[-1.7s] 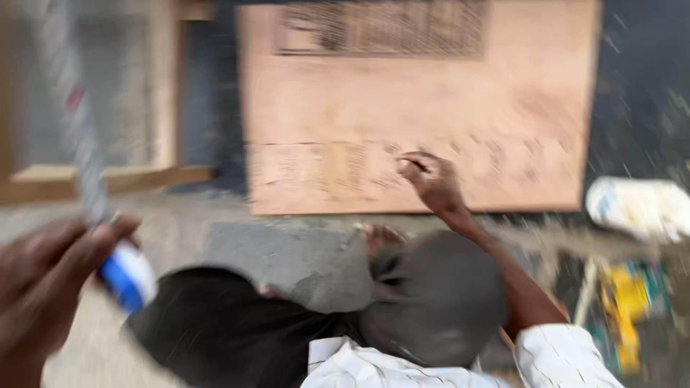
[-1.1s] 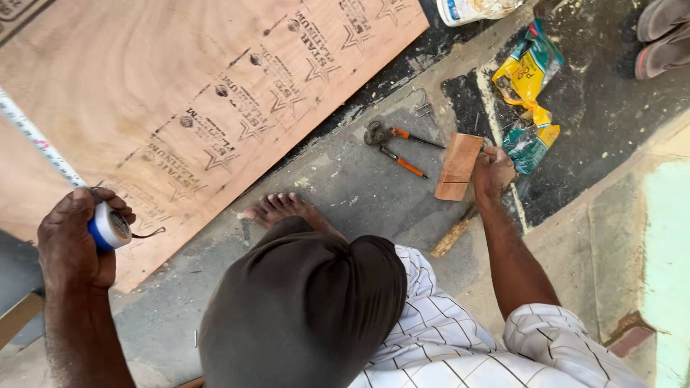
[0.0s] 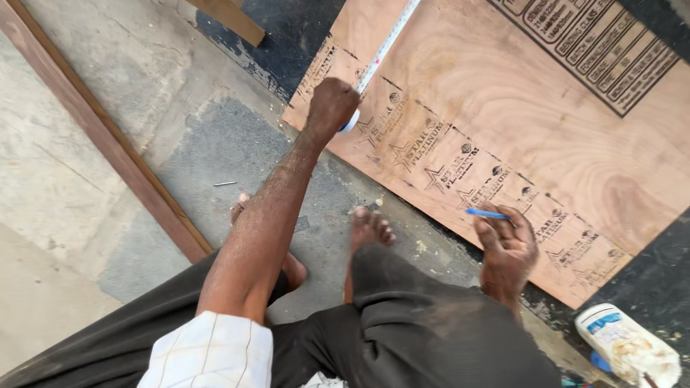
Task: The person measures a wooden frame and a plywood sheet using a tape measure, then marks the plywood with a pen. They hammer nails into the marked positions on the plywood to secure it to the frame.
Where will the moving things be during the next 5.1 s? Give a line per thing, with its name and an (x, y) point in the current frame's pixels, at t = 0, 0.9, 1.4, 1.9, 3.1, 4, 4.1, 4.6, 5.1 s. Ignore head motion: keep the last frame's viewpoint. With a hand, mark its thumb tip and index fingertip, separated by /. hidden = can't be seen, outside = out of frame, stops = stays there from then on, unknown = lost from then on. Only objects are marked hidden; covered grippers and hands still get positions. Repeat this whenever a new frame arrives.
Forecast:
blue and white tape measure: (348, 120) (317, 160) (320, 161) (320, 161) (408, 161) (399, 65) (400, 65) (399, 65) (404, 210)
blue ballpoint pen: (487, 214) (392, 93) (388, 95) (390, 94) (452, 151) (406, 59) (406, 59) (403, 59) (434, 163)
left hand: (361, 91)/(357, 100) (325, 155)/(325, 150) (327, 157)/(327, 150) (328, 157)/(329, 151) (385, 151)/(397, 152) (343, 147)/(346, 149) (342, 148)/(346, 150) (343, 148)/(347, 151) (425, 140)/(412, 126)
right hand: (489, 221)/(500, 210) (377, 106)/(366, 103) (369, 111)/(364, 107) (373, 108)/(368, 105) (425, 157)/(424, 154) (395, 76)/(399, 67) (396, 77)/(401, 68) (392, 77)/(396, 67) (416, 164)/(423, 160)

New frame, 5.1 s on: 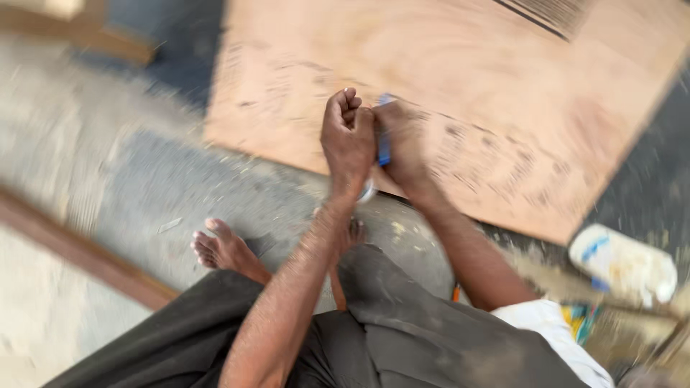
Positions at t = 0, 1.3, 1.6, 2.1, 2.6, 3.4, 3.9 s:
blue and white tape measure: (367, 190) (471, 230) (439, 258) (474, 219) (505, 184) (513, 178) (512, 177)
blue ballpoint pen: (384, 131) (495, 276) (460, 267) (463, 242) (475, 260) (486, 258) (484, 252)
left hand: (365, 110)/(350, 98) (465, 246)/(451, 231) (434, 256)/(488, 249) (454, 223)/(474, 210) (518, 184)/(515, 181) (512, 175)/(520, 170) (515, 176)/(522, 171)
right hand: (364, 138)/(371, 131) (483, 261)/(490, 248) (459, 250)/(461, 239) (454, 229)/(462, 226) (481, 240)/(478, 244) (493, 245)/(494, 236) (492, 242)/(488, 233)

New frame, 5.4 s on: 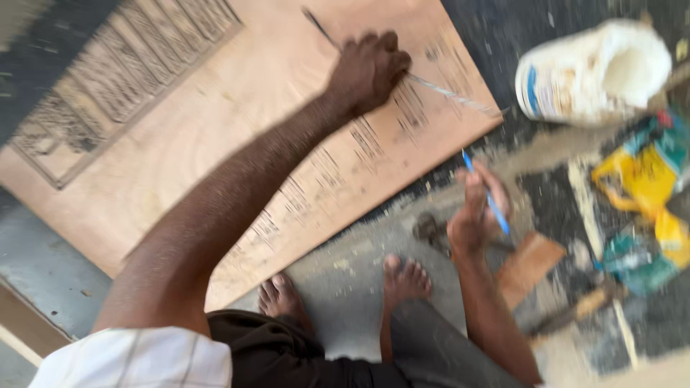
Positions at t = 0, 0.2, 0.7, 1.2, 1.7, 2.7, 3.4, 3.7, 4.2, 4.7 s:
blue and white tape measure: (408, 75) (357, 35) (371, 2) (377, 11) (382, 12) (380, 10) (387, 3) (394, 18) (403, 29) (398, 19)
blue ballpoint pen: (486, 193) (467, 182) (469, 85) outside outside outside outside outside outside outside
left hand: (403, 69)/(397, 64) outside/(348, 13) outside/(348, 6) outside/(355, 7) outside/(361, 5) outside/(360, 4) outside/(361, 5) outside/(371, 21) outside/(379, 20) outside/(374, 8)
right hand: (479, 179)/(478, 166) (453, 168)/(452, 154) (447, 65)/(438, 62) outside outside outside outside outside outside outside

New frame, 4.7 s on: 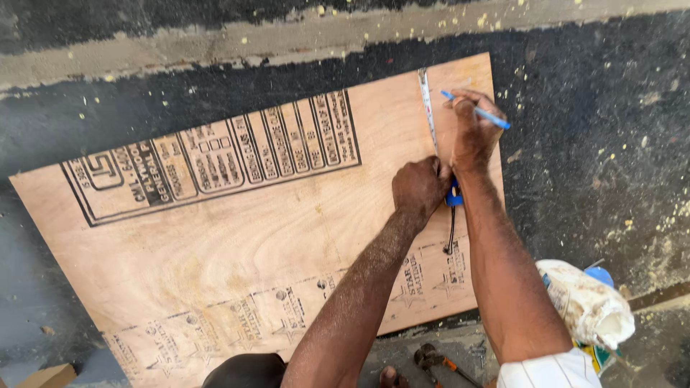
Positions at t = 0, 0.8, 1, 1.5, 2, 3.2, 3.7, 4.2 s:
blue and white tape measure: (455, 194) (167, 213) (147, 186) (160, 188) (191, 228) (198, 238) (197, 236) (178, 260)
blue ballpoint pen: (477, 110) (411, 177) (366, 192) (231, 173) (117, 133) (142, 123) (129, 125) (261, 148)
left hand: (448, 162)/(437, 173) (134, 192)/(155, 191) (145, 192)/(141, 198) (170, 203)/(157, 201) (168, 215)/(163, 208) (172, 223)/(168, 212) (173, 224)/(167, 210) (144, 243)/(149, 235)
right hand: (458, 92)/(452, 88) (394, 165)/(389, 156) (344, 188)/(343, 174) (202, 177)/(202, 167) (92, 147)/(88, 143) (124, 138)/(120, 134) (104, 134)/(103, 131) (227, 163)/(224, 142)

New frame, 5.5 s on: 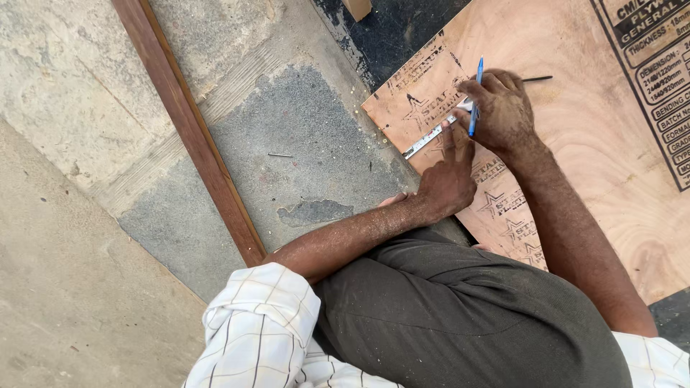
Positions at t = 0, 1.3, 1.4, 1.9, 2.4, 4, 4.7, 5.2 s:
blue and white tape measure: (466, 107) (484, 97) (484, 97) (481, 95) (490, 119) (667, 200) (667, 222) (678, 225)
blue ballpoint pen: (475, 98) (448, 133) (448, 133) (482, 116) (513, 129) (676, 172) (649, 152) (636, 159)
left hand: (467, 179)/(467, 138) (471, 178)/(459, 177) (471, 178)/(459, 177) (468, 176)/(468, 131) (456, 159)/(456, 120) unknown
right hand: (457, 110)/(461, 87) (424, 141)/(424, 132) (424, 141)/(425, 132) (457, 117)/(449, 105) (479, 130)/(499, 113) (620, 125)/(601, 146) (625, 130)/(600, 165) (620, 133)/(602, 171)

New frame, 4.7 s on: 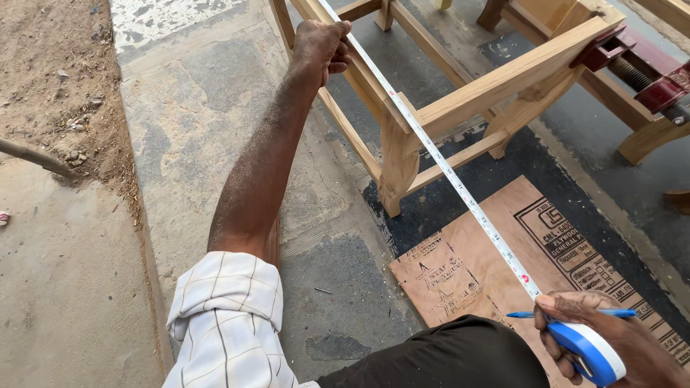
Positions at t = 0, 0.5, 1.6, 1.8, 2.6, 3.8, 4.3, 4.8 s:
blue and white tape measure: (586, 351) (594, 354) (607, 356) (574, 341) (612, 385) outside outside outside
blue ballpoint pen: (571, 314) (576, 327) (621, 371) (677, 386) (597, 333) hidden outside outside
left hand: (346, 23)/(345, 39) (349, 35)/(345, 47) (415, 127)/(427, 131) (404, 118)/(422, 138) (370, 130)/(380, 105) (442, 231)/(438, 226) (421, 230)/(413, 225) outside
right hand: (551, 298)/(548, 323) (558, 307)/(559, 337) (605, 342)/(607, 368) (604, 369)/outside (584, 326)/(569, 348) unknown

